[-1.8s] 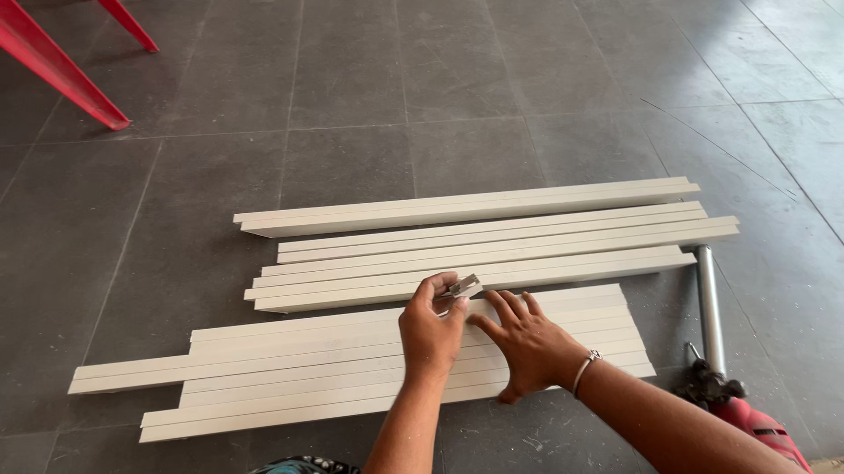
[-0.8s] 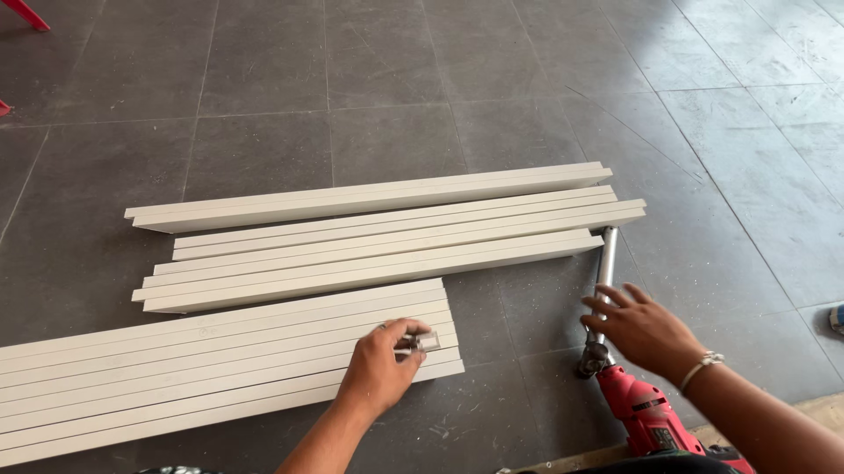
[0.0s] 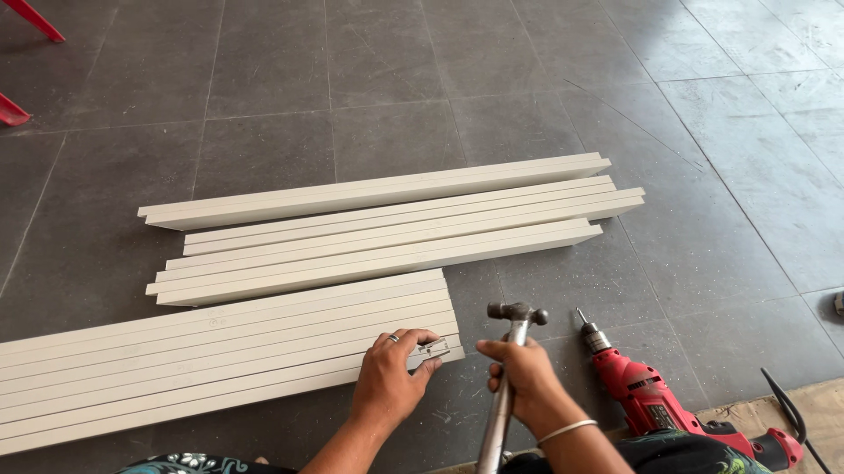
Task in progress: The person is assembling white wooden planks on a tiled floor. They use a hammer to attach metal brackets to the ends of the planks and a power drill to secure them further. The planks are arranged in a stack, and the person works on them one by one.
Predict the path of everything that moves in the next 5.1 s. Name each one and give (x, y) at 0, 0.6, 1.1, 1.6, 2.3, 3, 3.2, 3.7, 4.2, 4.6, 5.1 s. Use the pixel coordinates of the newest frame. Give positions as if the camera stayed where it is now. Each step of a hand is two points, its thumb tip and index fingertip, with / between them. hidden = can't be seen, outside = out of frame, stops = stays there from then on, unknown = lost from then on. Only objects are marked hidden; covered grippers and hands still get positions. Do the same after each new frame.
ball-peen hammer with metal handle: (506, 382) (488, 396) (487, 395) (537, 324) (543, 369) (536, 329) (555, 326) (676, 303) (498, 350) stops
small metal bracket: (431, 350) (442, 367) (433, 371) (424, 374) (438, 374) (451, 373) (448, 372) (453, 372) (460, 375) (461, 379) (415, 333)
white wooden plank: (231, 398) (232, 404) (242, 408) (257, 404) (236, 409) (234, 410) (245, 409) (241, 409) (238, 413) stops
left hand: (439, 364)/(432, 343) (440, 383)/(434, 359) (435, 385)/(434, 361) (431, 387)/(425, 365) (446, 383)/(441, 361) (454, 384)/(449, 367) (452, 384)/(446, 366) (457, 382)/(451, 367) (464, 389)/(453, 370) (464, 390)/(451, 376) (425, 345)/(412, 329)
right hand: (479, 343)/(494, 343) (464, 366)/(476, 360) (464, 366)/(470, 362) (494, 286)/(502, 282) (503, 376)/(512, 363) (501, 303)/(518, 321) (523, 300)/(534, 314) (646, 266)/(662, 278) (459, 323)/(468, 326) (458, 337)/(479, 330) (451, 337)/(471, 325)

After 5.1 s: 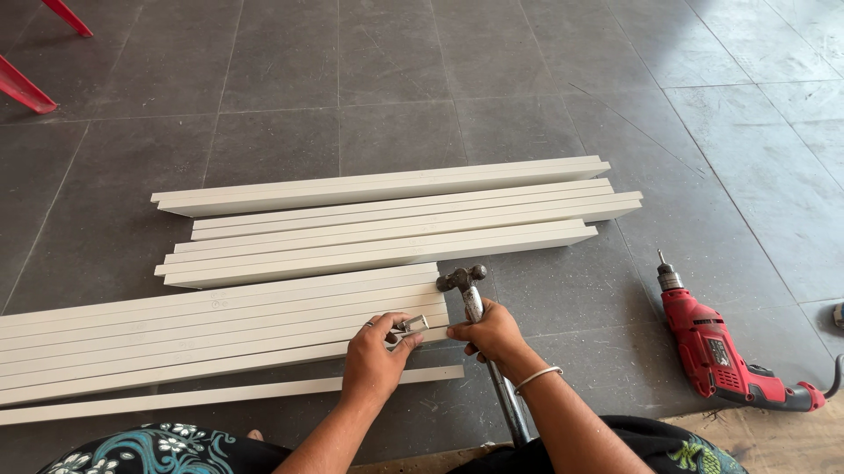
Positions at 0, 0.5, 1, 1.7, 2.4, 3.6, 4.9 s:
ball-peen hammer with metal handle: (487, 342) (488, 346) (540, 312) (543, 329) (542, 340) (543, 335) (542, 323)
small metal bracket: (411, 327) (430, 339) (434, 348) (436, 357) (434, 358) (448, 358) (476, 350)
white wooden plank: (222, 365) (229, 369) (229, 372) (250, 374) (247, 375) (238, 379) (244, 386)
left hand: (421, 338)/(409, 323) (431, 353)/(425, 333) (432, 361)/(428, 340) (438, 370)/(432, 352) (437, 370)/(430, 354) (450, 367)/(438, 354) (468, 363)/(458, 340)
right hand: (447, 332)/(467, 321) (449, 340)/(468, 328) (498, 300)/(513, 300) (501, 327)/(516, 318) (499, 335)/(511, 327) (514, 332)/(527, 336) (514, 319)/(522, 326)

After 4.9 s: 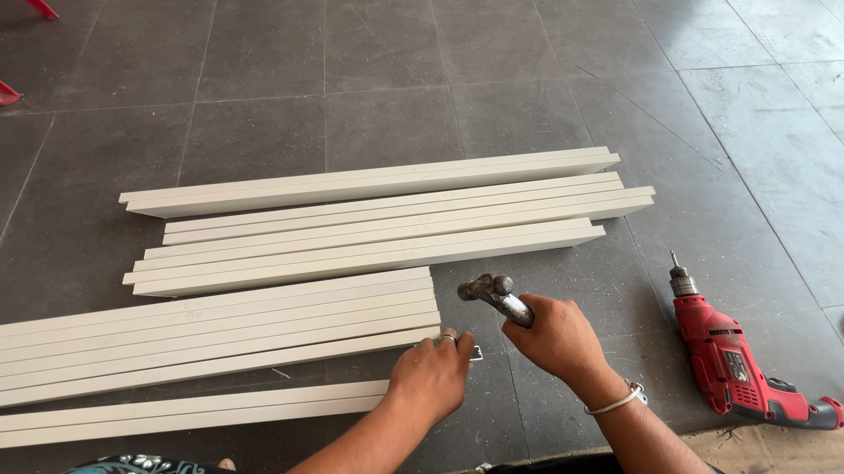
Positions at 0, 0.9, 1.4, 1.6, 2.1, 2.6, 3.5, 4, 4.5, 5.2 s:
ball-peen hammer with metal handle: (543, 327) (545, 320) (545, 314) (544, 320) (544, 324) (541, 327) (542, 341) (542, 345) (549, 327) (547, 321)
small metal bracket: (473, 353) (428, 346) (403, 343) (408, 347) (437, 350) (435, 351) (440, 351) (447, 349) (447, 362) (445, 340)
white wooden plank: (216, 363) (208, 369) (192, 373) (190, 374) (222, 378) (226, 377) (225, 378) (227, 377) (223, 384) (231, 387)
left hand: (466, 367)/(455, 342) (428, 404)/(440, 363) (402, 356)/(392, 341) (402, 361)/(399, 345) (436, 363)/(431, 343) (436, 365)/(429, 350) (441, 363)/(437, 344) (449, 361)/(441, 345) (451, 370)/(438, 354) (444, 349)/(432, 326)

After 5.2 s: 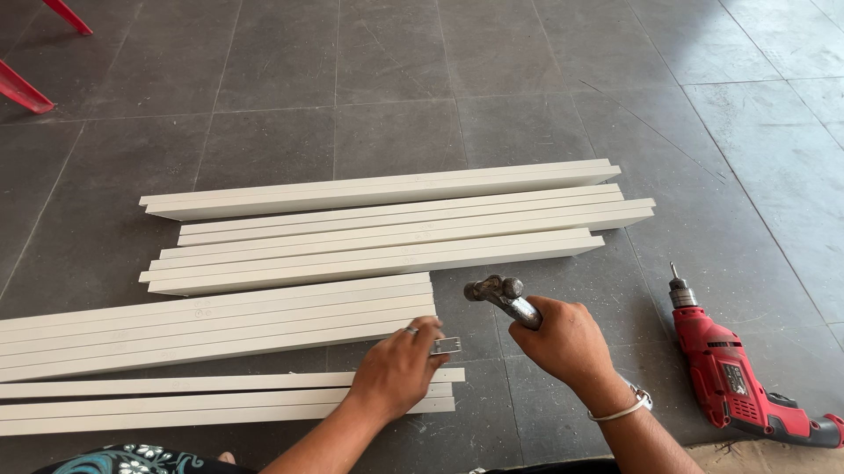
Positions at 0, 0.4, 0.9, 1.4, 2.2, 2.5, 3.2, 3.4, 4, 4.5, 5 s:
ball-peen hammer with metal handle: (547, 330) (559, 326) (559, 324) (556, 328) (541, 365) (547, 340) (551, 335) (549, 334) (560, 329) stops
small metal bracket: (446, 346) (473, 351) (442, 342) (441, 347) (435, 351) (452, 346) (425, 331) (414, 339) (429, 324) (442, 312) (424, 327)
white wooden plank: (215, 348) (221, 354) (226, 358) (236, 359) (229, 361) (231, 360) (240, 368) stops
white wooden plank: (212, 334) (212, 334) (212, 334) (212, 334) (212, 334) (212, 334) (212, 334) (212, 334) (224, 338) (230, 342) (233, 342)
left hand: (445, 356)/(434, 332) (452, 351)/(463, 334) (447, 355)/(440, 343) (443, 360)/(438, 342) (449, 359)/(444, 341) (454, 356)/(444, 340) (428, 338)/(415, 335) (416, 348)/(401, 342) (446, 337)/(454, 318) (451, 327)/(439, 312) (429, 340)/(423, 322)
right hand: (522, 324)/(530, 333) (532, 319)/(537, 324) (532, 317)/(535, 319) (531, 322)/(536, 327) (502, 358)/(507, 357) (522, 337)/(529, 341) (525, 327)/(534, 336) (524, 325)/(533, 334) (530, 321)/(536, 326) (533, 319)/(536, 320) (531, 324)/(537, 330)

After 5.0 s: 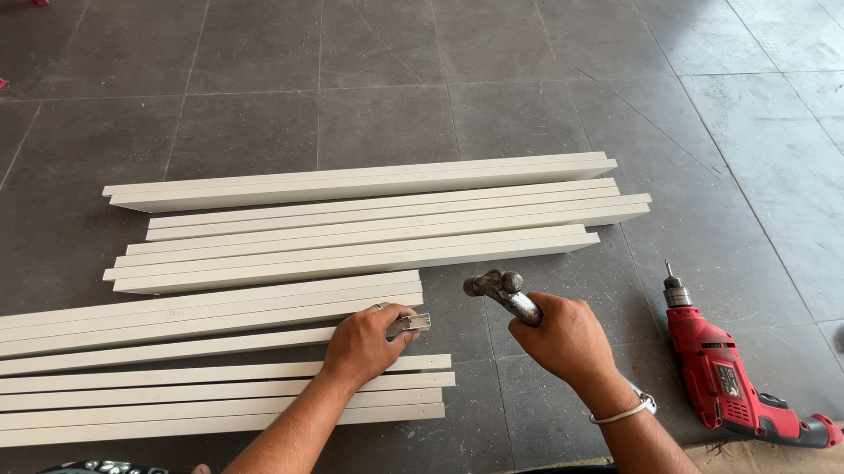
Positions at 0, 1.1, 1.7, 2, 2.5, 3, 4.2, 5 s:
ball-peen hammer with metal handle: (549, 328) (544, 334) (546, 334) (546, 334) (545, 333) (520, 345) (537, 324) (541, 320)
small metal bracket: (413, 323) (415, 326) (417, 325) (417, 326) (419, 326) (425, 325) (441, 319) (475, 307)
white wooden plank: (207, 346) (210, 346) (210, 347) (211, 347) (210, 347) (203, 346) (211, 364) (211, 364)
left hand: (417, 336)/(412, 317) (416, 340)/(412, 319) (419, 339)/(413, 319) (417, 341)/(413, 319) (418, 340)/(415, 320) (423, 339)/(420, 320) (441, 330)/(426, 311) (472, 324)/(456, 312)
right hand: (522, 321)/(528, 327) (519, 327)/(527, 336) (519, 330)/(529, 337) (519, 328)/(527, 335) (519, 330)/(529, 338) (483, 333)/(490, 337) (513, 316)/(519, 324) (517, 312)/(521, 315)

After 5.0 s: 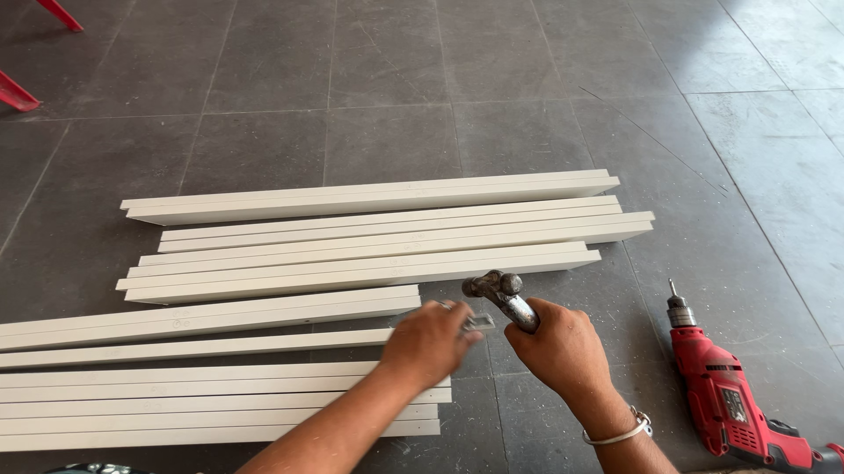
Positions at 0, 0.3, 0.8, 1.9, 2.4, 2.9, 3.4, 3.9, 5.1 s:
ball-peen hammer with metal handle: (543, 337) (544, 338) (541, 342) (539, 349) (522, 357) (548, 349) (542, 348) (546, 340) (548, 339)
small metal bracket: (477, 323) (432, 330) (429, 333) (434, 335) (444, 336) (449, 338) (401, 329) (452, 319) (430, 326)
white wooden plank: (204, 348) (215, 347) (223, 349) (229, 349) (225, 349) (227, 350) (224, 362) stops
white wooden plank: (204, 321) (204, 321) (204, 321) (204, 321) (204, 321) (204, 321) (204, 321) (205, 322) (227, 337)
left hand: (474, 340)/(459, 328) (436, 342)/(427, 330) (429, 348)/(425, 331) (434, 350)/(431, 331) (442, 350)/(437, 331) (449, 346)/(441, 324) (403, 336)/(388, 330) (447, 325)/(445, 295) (429, 341)/(425, 322)
right hand: (518, 329)/(523, 332) (519, 326)/(525, 333) (516, 333)/(523, 339) (513, 337)/(519, 345) (497, 345)/(502, 348) (522, 338)/(529, 343) (517, 336)/(523, 343) (521, 331)/(528, 336) (525, 330)/(529, 334)

